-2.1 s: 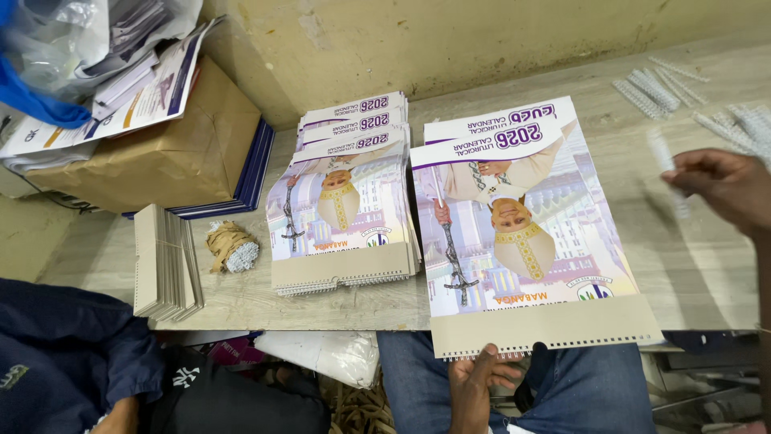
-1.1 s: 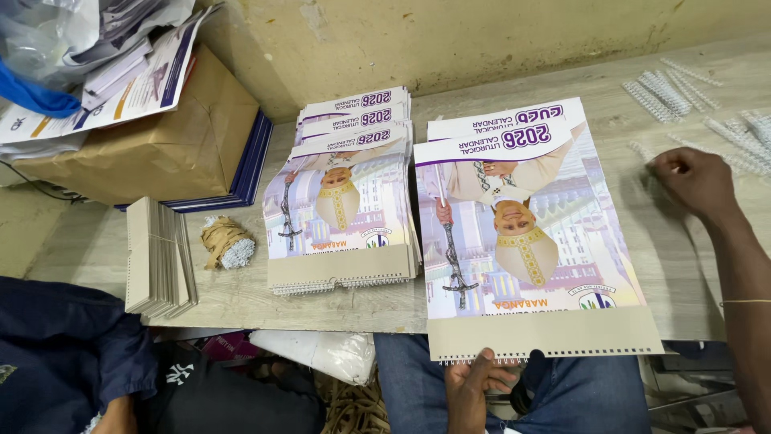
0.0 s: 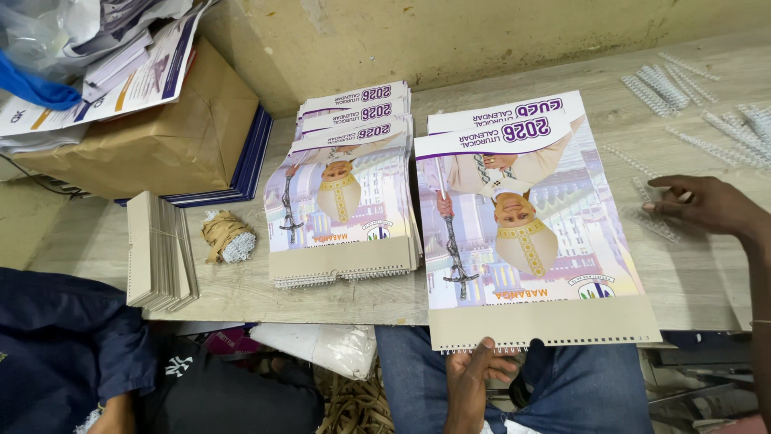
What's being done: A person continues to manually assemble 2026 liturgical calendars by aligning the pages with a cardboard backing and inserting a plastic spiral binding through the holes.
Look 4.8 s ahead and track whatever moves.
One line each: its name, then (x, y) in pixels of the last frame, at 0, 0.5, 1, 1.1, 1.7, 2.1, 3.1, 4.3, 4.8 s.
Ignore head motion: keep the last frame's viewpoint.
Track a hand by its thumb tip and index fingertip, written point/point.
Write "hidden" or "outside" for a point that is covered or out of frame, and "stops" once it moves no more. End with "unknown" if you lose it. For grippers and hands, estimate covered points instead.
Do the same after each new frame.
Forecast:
2026 calendar with cardboard backing: (528, 233) (525, 232) (524, 232) (524, 231) (524, 230) (522, 230) (525, 231) (516, 236) (499, 225)
white spiral binding: (669, 149) (653, 121) (590, 340) (589, 340) (596, 340) (590, 336) (577, 341) (583, 330) (573, 367)
white spiral binding: (651, 205) (659, 234) stops
left hand: (493, 345)/(513, 369) (490, 345)/(508, 365) (533, 337)/(558, 354) (532, 337)/(555, 355) (548, 342)/(551, 351) (541, 338)/(545, 347) (550, 344)/(550, 349) (539, 347)/(543, 371) (411, 337)/(407, 321)
right hand: (649, 211)/(650, 198) (656, 135)/(651, 114) (594, 370)/(562, 349) (591, 368)/(559, 350) (589, 355)/(577, 373) (602, 351)/(589, 353) (620, 341)/(618, 344) (569, 343)/(591, 361) (575, 357)/(545, 406)

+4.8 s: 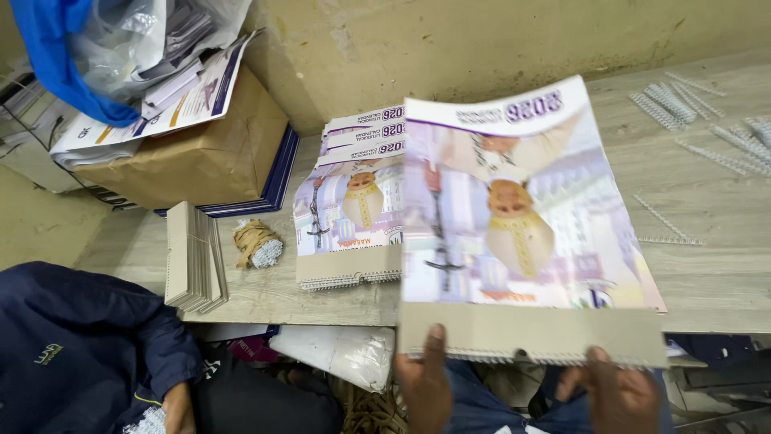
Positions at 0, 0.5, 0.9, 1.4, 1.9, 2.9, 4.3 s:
2026 calendar with cardboard backing: (516, 229) (359, 202) (363, 211) stops
white spiral binding: (590, 362) (393, 273) stops
left hand: (436, 334)/(430, 322) (300, 275)/(302, 286) (306, 276)/(276, 291) (581, 324)/(565, 303) (582, 312)/(566, 304) (571, 302)/(565, 304) (576, 308)/(569, 303)
right hand: (592, 352)/(565, 402) (389, 273)/(390, 290) (395, 277)/(389, 286) (516, 411)/(504, 411) (612, 358)/(589, 361) (588, 307)/(580, 317) (586, 310)/(582, 314)

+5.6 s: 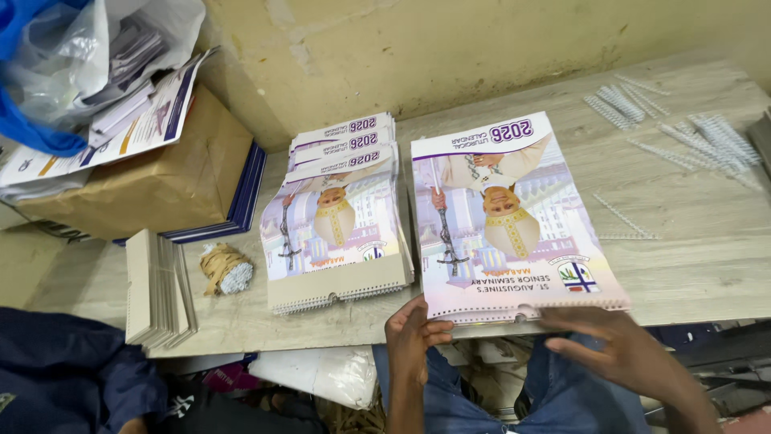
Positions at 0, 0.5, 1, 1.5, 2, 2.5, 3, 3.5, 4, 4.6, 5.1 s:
2026 calendar pages: (512, 221) (512, 224) (511, 251) (510, 242) stops
punched cardboard strip: hidden hidden hidden (542, 337) (538, 332) (541, 329) (542, 330) (542, 331) (549, 325) (548, 324) (544, 320)
white spiral binding: (619, 215) (619, 215) (619, 215) (619, 215) (619, 215) (619, 215) (620, 190) (647, 212) (493, 363) (489, 370) (490, 364)
white spiral binding: (628, 236) (628, 236) (628, 236) (628, 236) (628, 236) (626, 221) (624, 207) (644, 167) stops
left hand: (424, 309)/(426, 302) (437, 316)/(438, 310) (447, 354)/(450, 349) (434, 355)/(447, 357) (440, 358)/(448, 353) (444, 358)/(444, 352) (443, 357)/(443, 351) (444, 360)/(443, 354) (452, 356)/(456, 355) stops

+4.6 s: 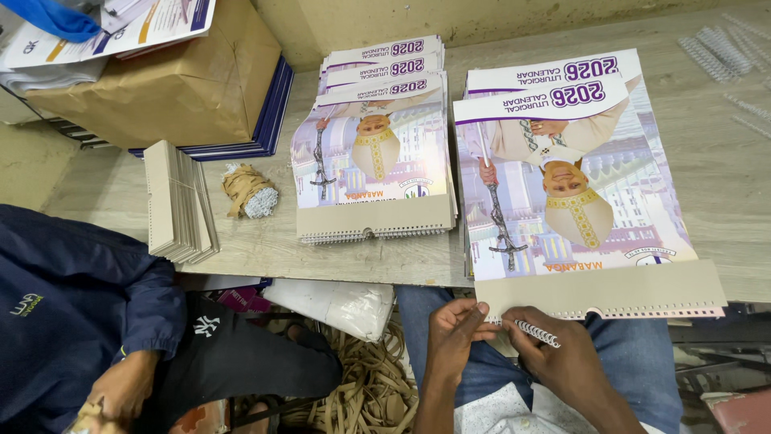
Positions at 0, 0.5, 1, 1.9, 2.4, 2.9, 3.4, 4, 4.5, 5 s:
2026 calendar pages: (576, 198) (573, 198) (572, 198) (574, 198) (567, 193) (551, 201) (559, 199) (564, 199) stops
punched cardboard strip: (599, 292) (596, 287) (596, 289) (600, 292) (579, 284) (554, 293) (562, 289) (567, 291) (566, 294) (572, 289)
white spiral binding: (530, 330) (532, 324) (537, 317) (536, 316) (523, 307) (499, 308) (512, 306) (516, 308) (515, 313) (520, 309)
white spiral binding: (752, 125) (752, 125) (752, 125) (752, 125) (752, 125) (766, 139) (665, 324) (628, 320) (648, 318) (650, 308)
left hand: (488, 312)/(488, 310) (485, 312)/(487, 311) (493, 322)/(489, 306) (496, 318)/(493, 312) (532, 312)/(548, 324) (498, 309)/(517, 318) (563, 302)/(579, 328) (568, 307)/(574, 324) (590, 324)/(588, 327) (594, 319)/(584, 324)
right hand: (511, 335)/(507, 332) (513, 333)/(511, 337) (515, 336)/(568, 370) (563, 314)/(555, 342) (574, 341)/(570, 375) (745, 156)/(754, 171) (651, 327)/(640, 339) (586, 330)/(599, 352) (593, 320)/(609, 340) (602, 312)/(595, 338)

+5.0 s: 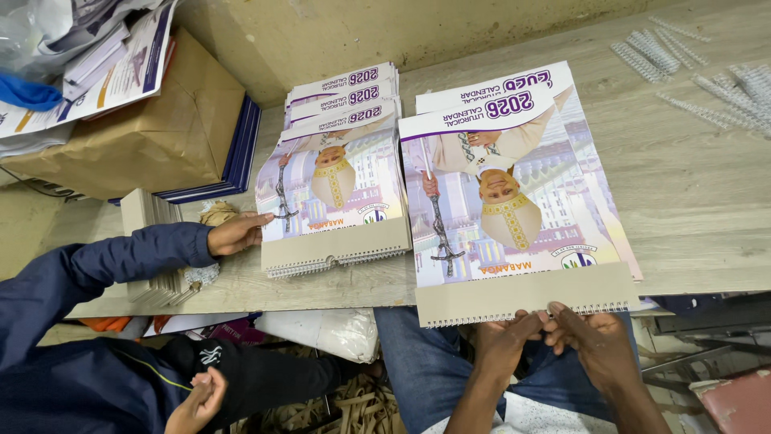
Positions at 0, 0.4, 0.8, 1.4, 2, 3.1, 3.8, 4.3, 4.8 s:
2026 calendar pages: (511, 211) (507, 205) (508, 204) (557, 216) (560, 224) (552, 203) (316, 133) (335, 172) (334, 131)
punched cardboard strip: (526, 294) (521, 290) (522, 289) (564, 310) (572, 313) (557, 288) (297, 181) (327, 220) (317, 163)
white spiral binding: (470, 321) (466, 315) (467, 314) (489, 320) (494, 324) (475, 301) (254, 204) (288, 242) (265, 177)
white spiral binding: (587, 309) (578, 306) (584, 305) (626, 340) (630, 339) (613, 323) (332, 189) (360, 229) (335, 163)
left hand: (547, 322)/(538, 328) (536, 314)/(539, 320) (539, 309)/(542, 318) (501, 316)/(493, 335) (502, 317)/(519, 338) (478, 288)/(476, 312) (259, 201)/(247, 210) (289, 239)/(293, 244) (274, 178)/(272, 184)
right hand: (558, 314)/(554, 340) (610, 302)/(606, 312) (594, 300)/(581, 320) (619, 335)/(601, 367) (599, 336)/(588, 359) (573, 310)/(559, 359) (311, 189)/(308, 215) (342, 232)/(338, 242) (323, 167)/(318, 182)

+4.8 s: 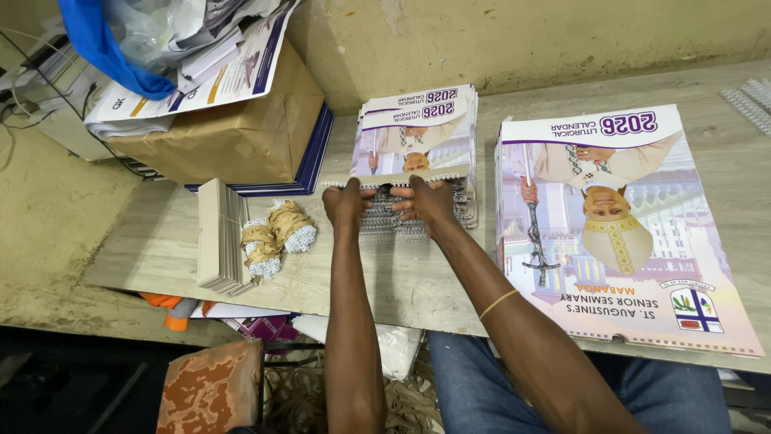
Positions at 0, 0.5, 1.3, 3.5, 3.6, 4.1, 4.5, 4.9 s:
2026 calendar pages: (612, 231) (612, 231) (609, 220) (614, 260) (619, 260) (619, 254) (620, 254) (615, 259)
punched cardboard strip: hidden hidden hidden hidden outside (655, 367) (638, 363) (642, 370)
left hand: (358, 188)/(354, 192) (371, 182)/(344, 183) (663, 348)/(646, 334) (529, 358)/(535, 355) (535, 362)/(542, 360) (523, 366)/(536, 379) (522, 367)/(533, 384) (509, 371)/(519, 370)
right hand: (411, 183)/(402, 197) (425, 228)/(416, 232) (704, 399)/(677, 392) unknown

